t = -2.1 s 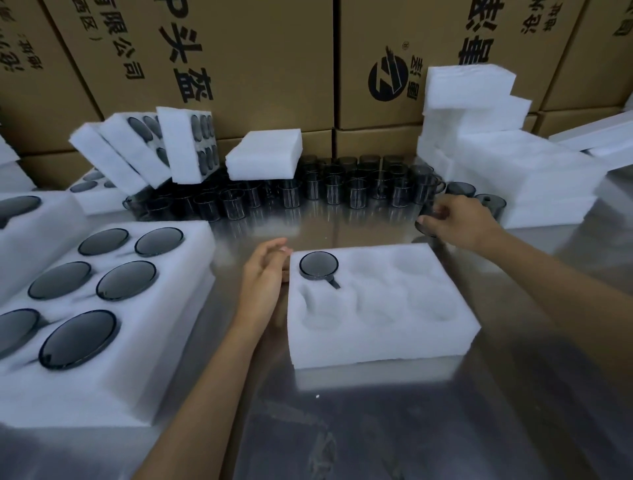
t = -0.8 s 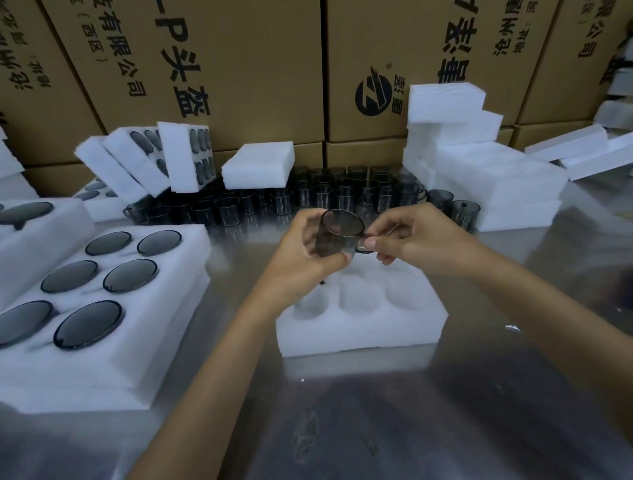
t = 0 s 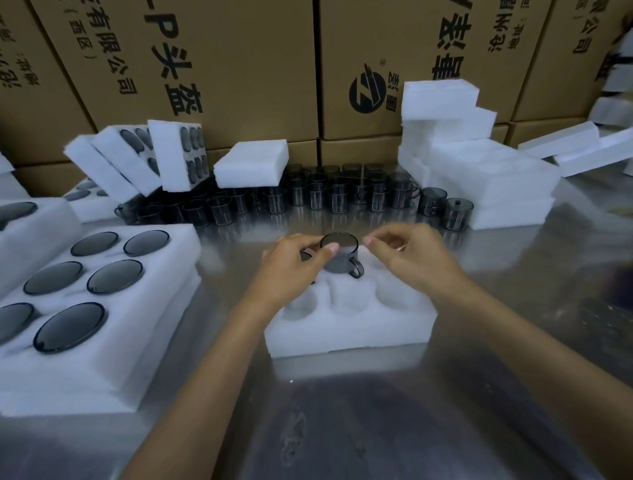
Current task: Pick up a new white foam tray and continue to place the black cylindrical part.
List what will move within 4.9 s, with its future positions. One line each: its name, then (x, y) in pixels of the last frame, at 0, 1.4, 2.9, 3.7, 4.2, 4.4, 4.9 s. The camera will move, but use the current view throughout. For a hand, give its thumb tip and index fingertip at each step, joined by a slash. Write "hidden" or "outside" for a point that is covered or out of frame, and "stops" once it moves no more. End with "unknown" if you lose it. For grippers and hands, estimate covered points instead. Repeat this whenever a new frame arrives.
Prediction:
smoky black cup: (457, 214) (439, 220) (385, 250) (383, 258) stops
smoky black cup: (432, 202) (432, 202) (432, 202) (432, 202) (425, 203) (428, 210) (375, 232)
left hand: (335, 243)/(333, 235) (334, 260)/(335, 241) (391, 263)/(381, 232) (379, 256)/(379, 245) (368, 247)/(374, 244) (367, 248)/(373, 244) (357, 222)/(355, 204)
right hand: (364, 239)/(361, 246) (418, 227)/(442, 234) (398, 261)/(388, 255) (397, 267)/(378, 249) (428, 218)/(422, 200) (430, 218)/(430, 215) (378, 232)/(385, 226)

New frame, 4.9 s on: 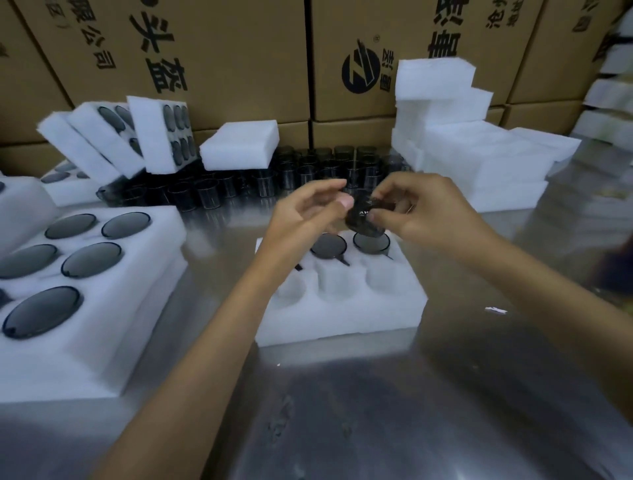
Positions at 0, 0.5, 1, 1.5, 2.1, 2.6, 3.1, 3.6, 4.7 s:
smoky black cup: (364, 214) (298, 269) (279, 280) (281, 287) stops
smoky black cup: (330, 181) (330, 181) (330, 181) (330, 181) (330, 181) (330, 182) (332, 190) (335, 264) (328, 284)
left hand: (346, 203)/(344, 185) (274, 256)/(294, 243) (269, 258)/(284, 243) (277, 270)/(271, 227) (268, 254)/(257, 236) (248, 222)/(261, 222) (244, 221)/(258, 222) (287, 232)/(294, 230) (321, 258)/(321, 255)
right hand: (368, 214)/(375, 207) (300, 274)/(292, 230) (265, 298)/(267, 248) (276, 296)/(280, 261) (295, 237)/(289, 235) (338, 192)/(332, 171) (331, 200)/(344, 190) (315, 275)/(340, 247) (313, 308)/(324, 248)

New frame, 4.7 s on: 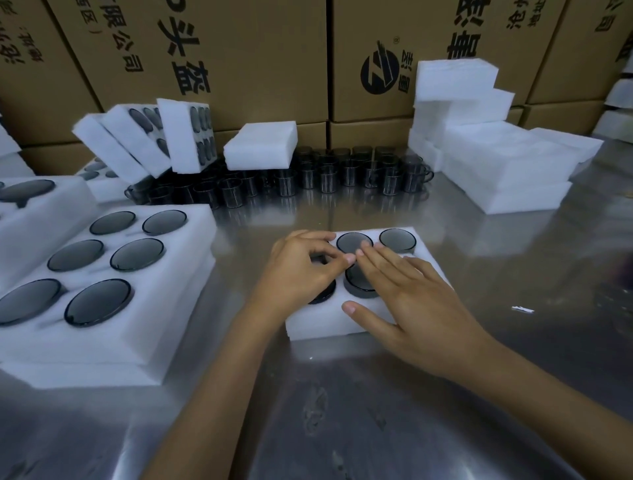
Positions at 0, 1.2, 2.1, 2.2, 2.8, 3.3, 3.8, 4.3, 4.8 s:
white foam tray: (364, 283) (364, 283) (364, 283) (364, 283) (364, 283) (363, 282) (360, 217) (157, 209) (121, 258)
smoky black cup: (353, 242) (353, 242) (353, 242) (353, 242) (353, 242) (353, 242) (341, 174) (120, 154) (75, 218)
smoky black cup: (398, 240) (398, 240) (398, 240) (398, 240) (398, 240) (398, 240) (385, 162) (157, 127) (98, 183)
smoky black cup: (322, 291) (322, 291) (322, 291) (322, 291) (322, 291) (322, 291) (311, 230) (137, 217) (118, 258)
smoky black cup: (360, 280) (368, 279) (368, 279) (368, 279) (368, 279) (368, 279) (364, 213) (179, 171) (136, 209)
smoky black cup: (391, 180) (392, 181) (409, 240) (420, 261) (415, 276) (413, 276) (416, 199) (216, 143) (157, 179)
left hand: (351, 255)/(351, 253) (286, 217)/(295, 218) (344, 203)/(357, 198) (383, 225)/(394, 219) (408, 267)/(410, 253) (329, 252)/(306, 234) (264, 231)/(279, 242) (277, 240)/(291, 247) (276, 240)/(286, 236)
right hand: (348, 302)/(355, 246) (392, 195)/(394, 168) (398, 255)/(401, 213) (407, 277)/(406, 239) (418, 277)/(407, 249) (414, 269)/(401, 258) (420, 193)/(396, 179) (220, 145)/(201, 151) (140, 161)/(151, 180)

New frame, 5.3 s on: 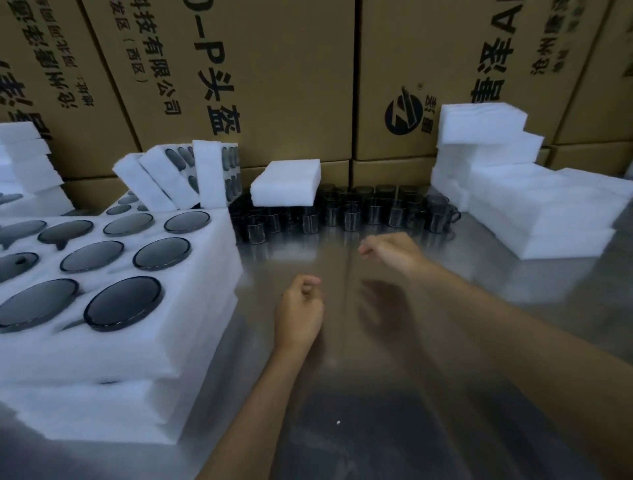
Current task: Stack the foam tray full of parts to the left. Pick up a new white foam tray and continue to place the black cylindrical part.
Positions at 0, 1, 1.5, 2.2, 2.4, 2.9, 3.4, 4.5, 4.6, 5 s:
white foam tray: (482, 123) (485, 121) (471, 115) (377, 248) (381, 279) (388, 280) (398, 291) stops
smoky black cup: (439, 218) (439, 218) (439, 218) (439, 218) (439, 218) (439, 218) (438, 217) (353, 244) stops
left hand: (311, 289)/(321, 282) (386, 248)/(375, 243) (385, 244)/(373, 240) (283, 248)/(307, 239) (303, 252)/(315, 250) (323, 253)/(322, 239) (335, 257)/(335, 244) (341, 249)/(340, 226) (339, 251)/(342, 227) (339, 245)/(344, 227)
right hand: (364, 241)/(358, 255) (471, 161)/(478, 122) (466, 147)/(464, 120) (436, 264)/(428, 251) (478, 285)/(431, 277) (452, 223)/(443, 208) (446, 220)/(439, 222) (367, 258)/(374, 261) (365, 262)/(370, 266) (365, 262)/(366, 256)

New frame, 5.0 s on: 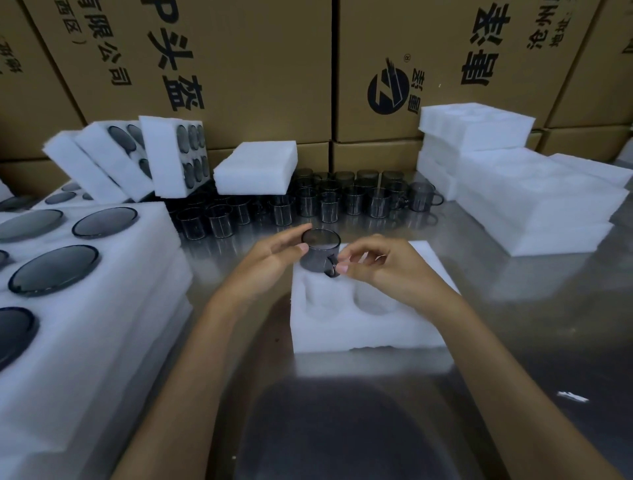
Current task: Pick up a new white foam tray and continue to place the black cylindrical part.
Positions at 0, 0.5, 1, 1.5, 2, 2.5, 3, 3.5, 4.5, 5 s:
smoky black cup: (282, 212) (282, 212) (282, 212) (282, 212) (279, 218) (369, 234) (363, 247) (363, 251) (359, 258) (359, 258)
smoky black cup: (329, 208) (329, 208) (329, 208) (329, 208) (329, 208) (329, 208) (329, 208) (329, 208) (333, 207) (386, 212)
left hand: (307, 244)/(314, 223) (311, 258)/(316, 231) (316, 276)/(316, 238) (280, 218)/(271, 199) (291, 217)/(265, 203) (357, 238)/(358, 193) (357, 262)/(372, 223) (360, 252)/(368, 215) (333, 219)/(332, 215) (384, 229)/(383, 194)
right hand: (336, 265)/(338, 257) (344, 262)/(331, 234) (350, 261)/(330, 249) (355, 243)/(343, 247) (366, 232)/(350, 225) (396, 230)/(389, 226) (382, 251)/(385, 256) (377, 255)/(372, 230) (421, 228)/(413, 235) (422, 187)/(410, 181)

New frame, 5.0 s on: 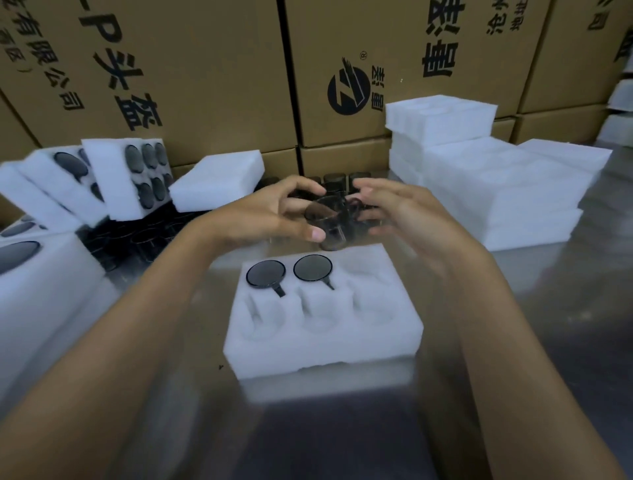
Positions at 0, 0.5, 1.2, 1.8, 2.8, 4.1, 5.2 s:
smoky black cup: (330, 220) (352, 246) (362, 255) (360, 261) stops
smoky black cup: (318, 207) (318, 207) (318, 207) (318, 207) (311, 220) (259, 314) (260, 315)
left hand: (323, 238)/(326, 200) (349, 257)/(380, 223) (360, 260)/(378, 230) (350, 260)/(358, 239) (318, 227)/(306, 221) (246, 306)/(261, 292) (192, 251)/(189, 251)
right hand: (363, 190)/(352, 184) (370, 239)/(371, 236) (371, 237)/(376, 241) (365, 267)/(356, 234) (384, 223)/(377, 234) (271, 306)/(264, 289) (280, 253)/(271, 275)

